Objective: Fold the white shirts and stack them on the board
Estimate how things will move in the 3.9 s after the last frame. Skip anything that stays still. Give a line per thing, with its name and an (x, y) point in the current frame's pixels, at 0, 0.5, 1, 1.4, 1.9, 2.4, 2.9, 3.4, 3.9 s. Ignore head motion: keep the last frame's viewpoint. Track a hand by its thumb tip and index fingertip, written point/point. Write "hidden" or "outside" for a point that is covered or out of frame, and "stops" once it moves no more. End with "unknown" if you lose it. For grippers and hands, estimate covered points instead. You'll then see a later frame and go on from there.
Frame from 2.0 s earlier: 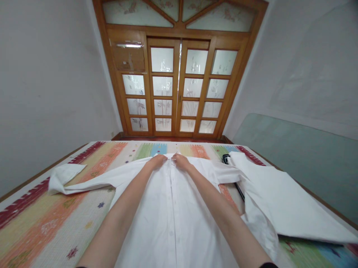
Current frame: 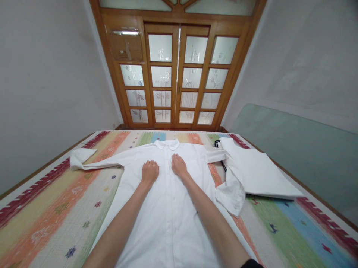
left hand: (156, 165)/(156, 164) (153, 170)/(149, 164) (147, 167)/(142, 162) (170, 167)/(169, 167) (169, 163)/(168, 164) (165, 173)/(161, 166) (144, 171)/(137, 164) (147, 176)/(140, 170) (155, 180)/(150, 173)
right hand: (173, 161)/(171, 157) (177, 169)/(179, 162) (213, 192)/(208, 184) (224, 209)/(225, 209) (231, 215)/(235, 218) (244, 239)/(240, 230) (195, 188)/(196, 188) (171, 152)/(165, 150) (168, 147)/(166, 148)

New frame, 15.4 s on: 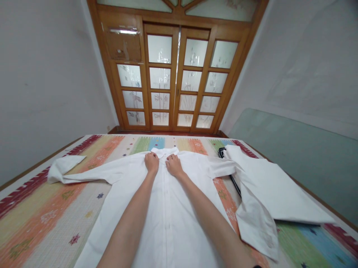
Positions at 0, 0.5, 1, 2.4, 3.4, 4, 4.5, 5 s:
white long-sleeved button-up shirt: (167, 204) (166, 207) (167, 208) (167, 216) stops
left hand: (155, 157)/(156, 157) (160, 166)/(162, 161) (163, 171)/(166, 164) (162, 176)/(165, 171) (164, 175)/(166, 174) (168, 173)/(166, 177) (165, 176)/(166, 178) (167, 176)/(167, 177)
right hand: (167, 162)/(167, 160) (166, 167)/(168, 160) (168, 163)/(167, 157) (166, 171)/(166, 173) (169, 172)/(168, 176) (171, 172)/(168, 178) (168, 176)/(166, 177) (169, 175)/(167, 177)

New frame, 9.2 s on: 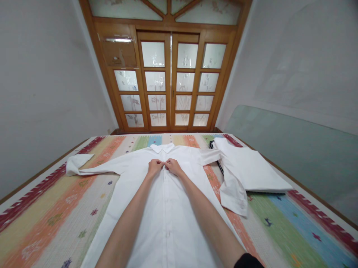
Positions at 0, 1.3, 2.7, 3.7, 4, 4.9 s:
white long-sleeved button-up shirt: (166, 197) (166, 210) (167, 205) stops
left hand: (163, 163)/(163, 167) (159, 190)/(157, 179) (163, 184)/(164, 185) stops
right hand: (166, 165)/(165, 166) (167, 229)/(163, 202) (167, 182)/(167, 183) (167, 183)/(165, 184) (167, 184)/(164, 184) (164, 181)/(166, 184)

